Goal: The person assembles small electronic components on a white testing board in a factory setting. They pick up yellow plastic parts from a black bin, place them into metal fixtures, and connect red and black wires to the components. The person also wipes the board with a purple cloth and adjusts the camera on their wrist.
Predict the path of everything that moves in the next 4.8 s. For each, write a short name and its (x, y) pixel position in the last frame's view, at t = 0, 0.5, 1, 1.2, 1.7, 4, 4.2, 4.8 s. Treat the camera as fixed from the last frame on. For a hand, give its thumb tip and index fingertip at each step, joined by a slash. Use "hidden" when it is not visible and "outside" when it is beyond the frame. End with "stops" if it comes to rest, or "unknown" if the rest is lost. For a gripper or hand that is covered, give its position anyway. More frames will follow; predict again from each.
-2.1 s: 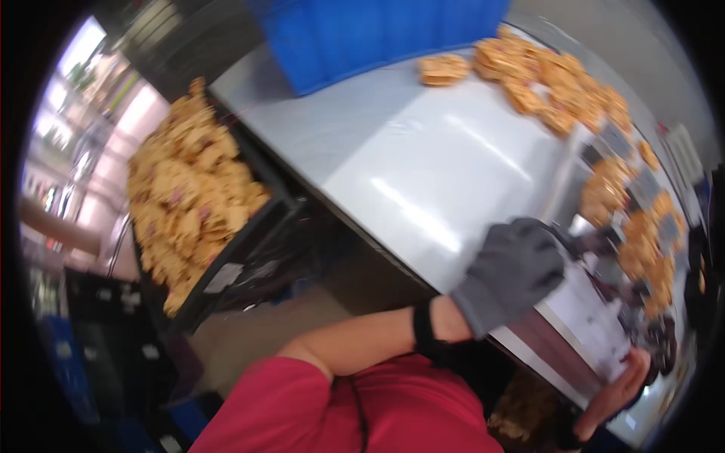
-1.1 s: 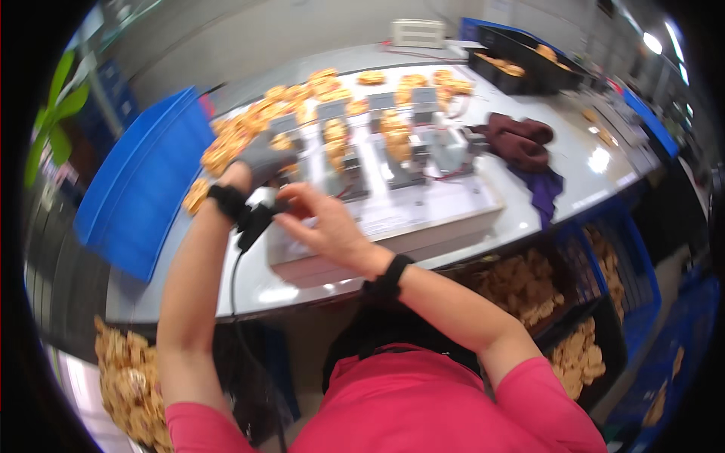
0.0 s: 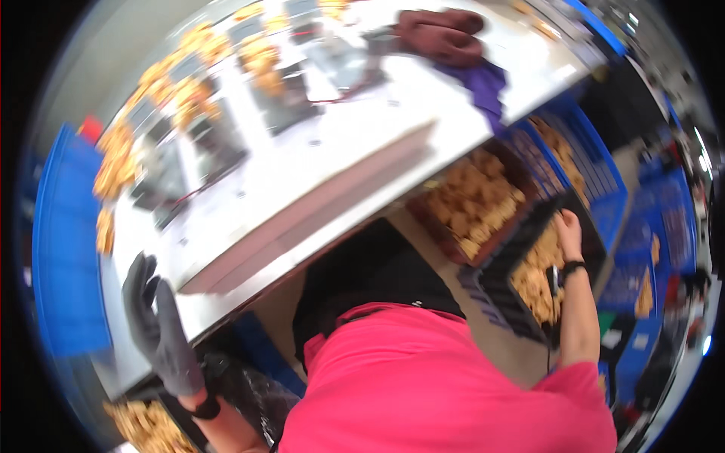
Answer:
left hand: (158, 288)/(141, 258) (201, 287)/(182, 267) (241, 293)/(202, 268) (231, 281)/(205, 261) (226, 279)/(208, 263) (217, 297)/(193, 276) (219, 300)/(196, 278) (188, 304)/(172, 279)
right hand: (556, 214)/(561, 209) (274, 203)/(260, 183) (293, 194)/(285, 186) (309, 169)/(296, 168) (311, 173)/(297, 168) (271, 202)/(250, 191) (272, 203)/(251, 193) (250, 212)/(239, 199)

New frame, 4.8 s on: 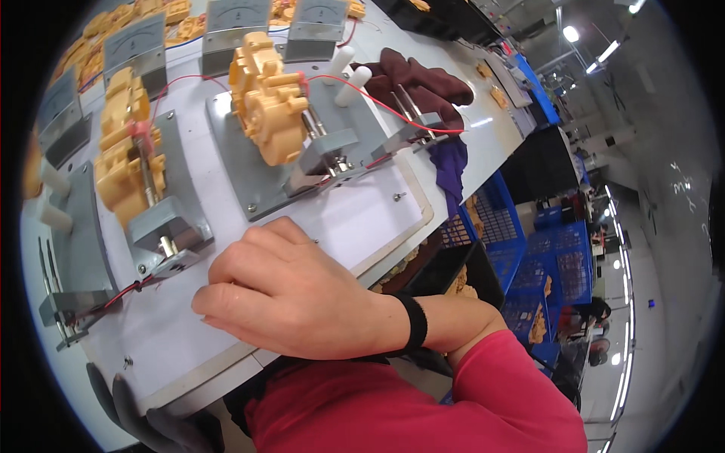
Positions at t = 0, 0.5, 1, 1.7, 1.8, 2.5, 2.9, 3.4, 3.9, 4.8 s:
yellow plastic gearbox: (127, 145) (127, 145) (127, 145) (127, 145) (127, 145) (127, 145) (127, 145) (127, 145) (137, 130) hidden
left hand: (144, 411)/(108, 371) (146, 410)/(107, 367) (139, 407)/(114, 369) (149, 410)/(114, 372) (157, 410)/(119, 374) (165, 402)/(128, 373) (163, 395)/(130, 371) (146, 388)/(115, 368) (116, 141)/(115, 79) unknown
right hand: (224, 315)/(216, 305) (236, 318)/(235, 310) (226, 314)/(234, 308) (244, 315)/(241, 305) (244, 314)/(238, 306) (247, 296)/(230, 293) (239, 303)/(234, 295) (229, 289)/(230, 216) (177, 303)/(163, 219) (240, 440)/(166, 258)

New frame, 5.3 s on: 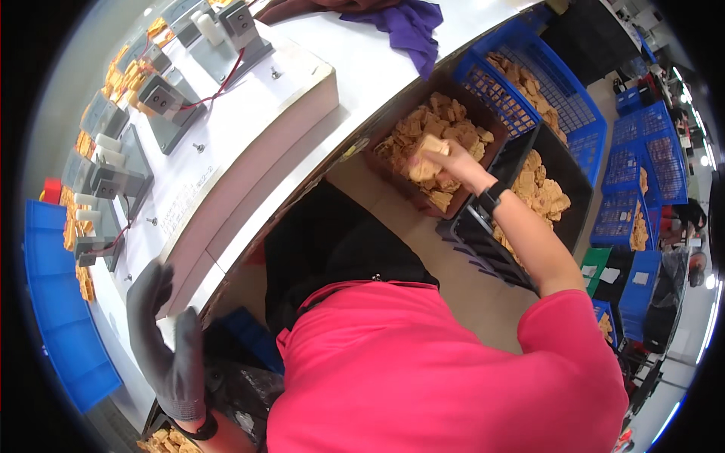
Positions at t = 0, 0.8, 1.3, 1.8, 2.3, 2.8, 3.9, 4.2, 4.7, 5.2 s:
left hand: (184, 313)/(150, 266) (150, 311)/(133, 292) (176, 325)/(153, 305) (172, 327)/(152, 308) (171, 308)/(154, 296) (173, 307)/(154, 296) (160, 315)/(138, 312) (161, 315)/(139, 313) (155, 320)/(139, 306) (153, 322)/(139, 304)
right hand: (424, 153)/(429, 149) (223, 137)/(216, 125) (236, 136)/(229, 128) (249, 143)/(235, 132) (269, 122)/(251, 112) (275, 125)/(258, 116) (240, 150)/(224, 134) (229, 154)/(220, 137) (227, 152)/(218, 138) (220, 148)/(219, 134)

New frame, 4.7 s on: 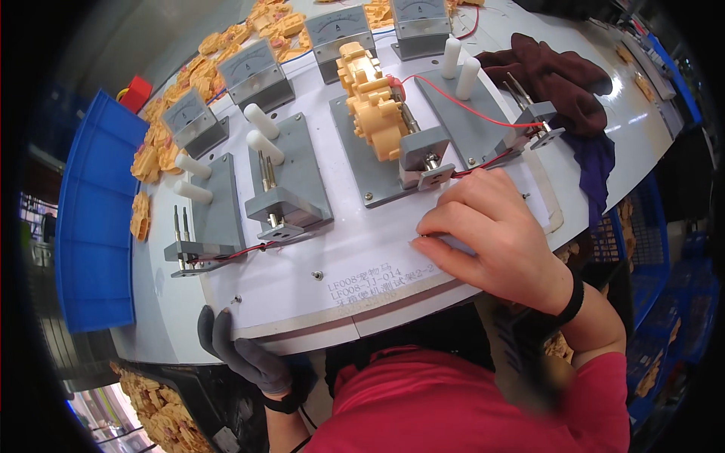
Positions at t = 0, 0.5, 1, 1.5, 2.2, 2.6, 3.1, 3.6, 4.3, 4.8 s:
yellow plastic gearbox: (373, 102) (373, 102) (373, 102) (373, 102) (373, 102) (373, 102) (373, 102) (373, 102) (354, 85) (564, 281)
left hand: (241, 342)/(219, 312) (236, 341)/(219, 310) (239, 332)/(221, 303) (236, 319)/(218, 289) (233, 324)/(214, 294) (240, 323)/(222, 295) (242, 323)/(224, 297) (331, 210)/(368, 114) (344, 108)/(375, 85) (541, 357)/(613, 289)
right hand: (430, 242)/(435, 232) (426, 236)/(436, 225) (423, 232)/(436, 222) (423, 228)/(431, 219) (408, 232)/(423, 227) (419, 231)/(434, 224) (425, 223)/(437, 210) (412, 200)/(425, 143) (398, 215)/(409, 169) (509, 269)/(589, 209)

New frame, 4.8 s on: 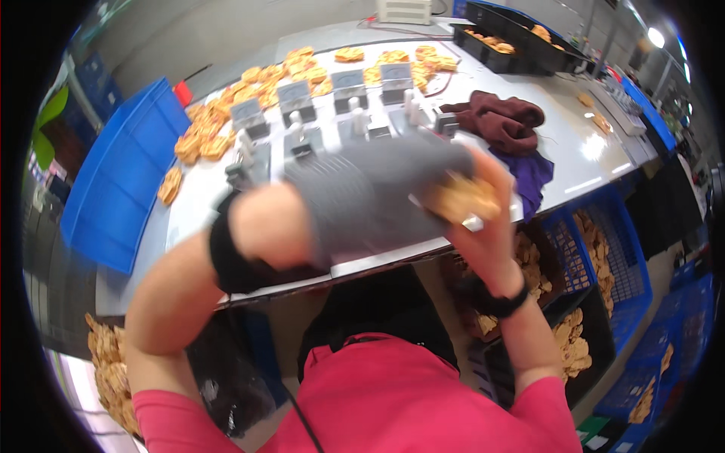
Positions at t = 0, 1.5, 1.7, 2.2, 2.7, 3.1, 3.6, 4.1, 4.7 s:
yellow plastic gearbox: (215, 147) (211, 199) (211, 194) (179, 213) (195, 201) (215, 148) (228, 143) (231, 150) (230, 152)
left hand: (439, 218)/(467, 165) (224, 204)/(208, 173) (226, 209)/(211, 173) (163, 197)/(196, 195) (181, 182)/(211, 184) (209, 134)/(215, 135) (230, 126)/(238, 115) (238, 130)/(247, 121) (180, 194)/(166, 181)
right hand: (434, 209)/(473, 157) (396, 268)/(384, 239) (319, 247)/(307, 211) (258, 195)/(258, 165) (245, 211)/(242, 186) (241, 216)/(240, 192) (241, 218)/(238, 191) (244, 216)/(243, 190) (259, 227)/(264, 222)

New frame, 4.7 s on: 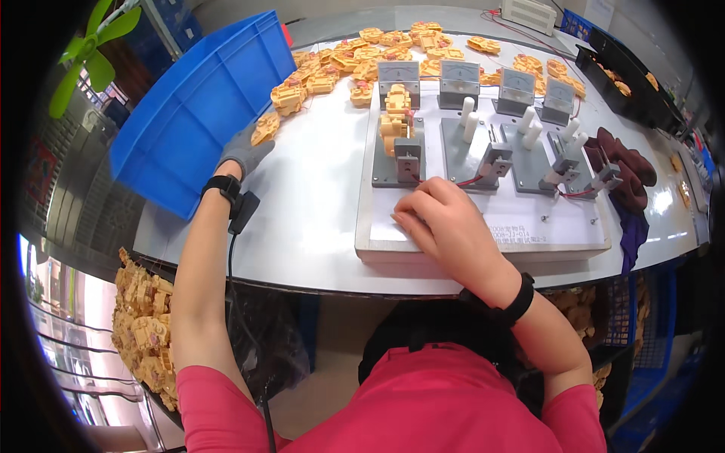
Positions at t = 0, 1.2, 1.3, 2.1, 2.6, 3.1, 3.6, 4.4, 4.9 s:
yellow plastic gearbox: (265, 128) (380, 267) (392, 264) (386, 162) (398, 147) (436, 96) (472, 107) (465, 127) (471, 119)
left hand: (272, 143)/(255, 124) (356, 286)/(345, 181) (375, 292)/(361, 178) (345, 145)/(390, 158) (363, 120)/(401, 144) (403, 46)/(414, 70) (497, 104)/(459, 71) (499, 129)/(465, 99) (464, 117)/(464, 91)
right hand: (403, 218)/(410, 214) (404, 264)/(402, 216) (409, 266)/(408, 217) (495, 179)/(505, 148) (491, 194)/(495, 156) (488, 202)/(492, 174) (488, 205)/(493, 174) (491, 194)/(496, 167) (501, 182)/(505, 168)

